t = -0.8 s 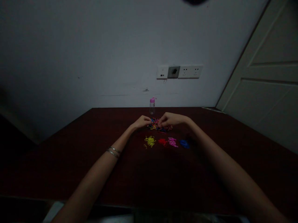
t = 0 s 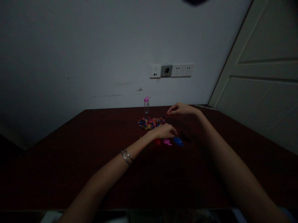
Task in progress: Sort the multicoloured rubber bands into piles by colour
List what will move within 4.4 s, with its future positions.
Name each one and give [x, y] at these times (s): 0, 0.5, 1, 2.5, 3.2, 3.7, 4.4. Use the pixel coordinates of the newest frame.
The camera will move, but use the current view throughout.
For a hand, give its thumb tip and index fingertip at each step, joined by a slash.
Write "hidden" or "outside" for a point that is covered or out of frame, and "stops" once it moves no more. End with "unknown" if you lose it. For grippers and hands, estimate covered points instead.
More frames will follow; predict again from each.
yellow rubber band: hidden hidden [166, 124] [149, 131] hidden hidden hidden
pink rubber band: hidden hidden hidden hidden hidden [140, 122] [164, 132]
left hand: [173, 136]/[177, 138] [150, 117]/[151, 119] [133, 114]/[134, 117] [137, 116]/[137, 119] [139, 126]/[140, 127] [139, 123]/[140, 123] [161, 132]/[162, 133]
right hand: [170, 115]/[167, 115] [171, 120]/[168, 121] [169, 127]/[167, 126] [151, 132]/[149, 132] [164, 122]/[162, 123] [174, 123]/[172, 122] [168, 126]/[166, 124]

